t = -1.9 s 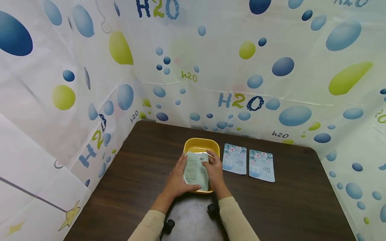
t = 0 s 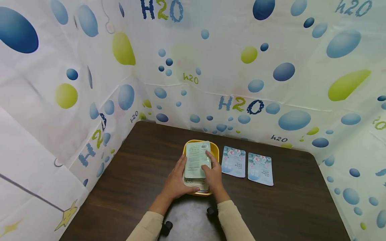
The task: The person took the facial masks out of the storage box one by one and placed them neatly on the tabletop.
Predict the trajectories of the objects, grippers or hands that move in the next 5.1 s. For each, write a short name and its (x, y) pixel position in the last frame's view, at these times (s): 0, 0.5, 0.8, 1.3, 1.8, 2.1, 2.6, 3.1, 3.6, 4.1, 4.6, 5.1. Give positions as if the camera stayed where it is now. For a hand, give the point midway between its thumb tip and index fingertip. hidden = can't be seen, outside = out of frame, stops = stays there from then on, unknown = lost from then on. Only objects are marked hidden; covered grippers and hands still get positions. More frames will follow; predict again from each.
pale green facial mask packet: (198, 160) (203, 157) (208, 153) (215, 148) (224, 144) (230, 142) (240, 141) (252, 142) (262, 143) (274, 148) (282, 159) (286, 173)
right hand: (199, 157) (205, 154) (211, 150) (218, 146) (227, 142) (233, 142) (243, 142) (255, 144) (265, 145) (277, 149) (286, 160) (291, 172)

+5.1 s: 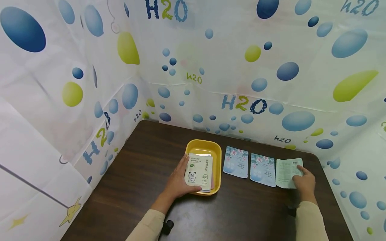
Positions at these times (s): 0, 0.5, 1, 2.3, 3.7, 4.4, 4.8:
right hand: (294, 172) (289, 178) (291, 177) (301, 174) (281, 145) (258, 140) (243, 138)

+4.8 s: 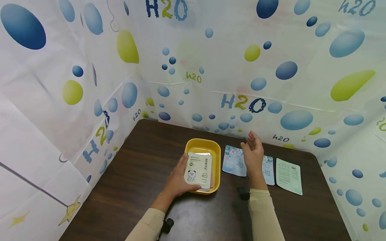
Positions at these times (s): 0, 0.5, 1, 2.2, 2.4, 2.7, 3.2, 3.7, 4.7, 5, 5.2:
cream facial mask packet with cartoon bear: (198, 170) (198, 170) (198, 170) (199, 168) (198, 168) (197, 167) (196, 167) (196, 167) (206, 162) (210, 162) (212, 162)
right hand: (243, 137) (227, 138) (210, 147) (203, 156) (203, 156) (201, 155) (198, 152) (199, 152) (211, 146) (214, 145) (216, 145)

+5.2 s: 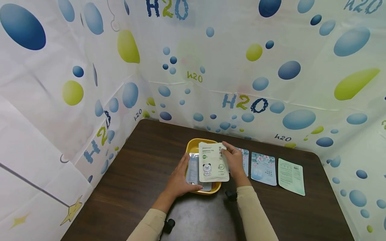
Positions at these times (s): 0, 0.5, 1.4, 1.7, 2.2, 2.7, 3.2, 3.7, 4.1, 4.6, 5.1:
cream facial mask packet with cartoon bear: (213, 162) (222, 161) (237, 169) (239, 173) (236, 178) (235, 185) (235, 191) stops
right hand: (218, 145) (227, 145) (242, 154) (244, 157) (241, 163) (238, 170) (239, 179) (239, 182) (239, 182) (243, 178) (252, 175)

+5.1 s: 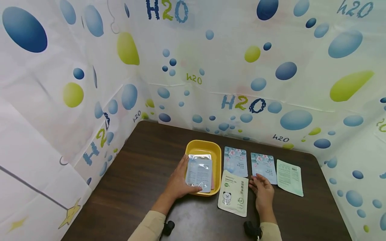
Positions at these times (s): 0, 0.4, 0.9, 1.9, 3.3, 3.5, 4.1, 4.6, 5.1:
right hand: (251, 175) (251, 171) (251, 163) (243, 146) (211, 142) (209, 145) (205, 151) (205, 153) (203, 153)

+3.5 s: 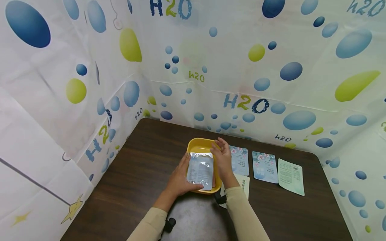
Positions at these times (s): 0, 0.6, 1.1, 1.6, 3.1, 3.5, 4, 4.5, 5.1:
light blue facial mask packet with printed text: (200, 171) (200, 171) (200, 171) (200, 171) (199, 169) (199, 169) (200, 165) (201, 163) (206, 158)
right hand: (211, 143) (207, 149) (206, 152) (204, 152) (202, 153) (200, 154) (201, 153) (201, 151) (208, 146)

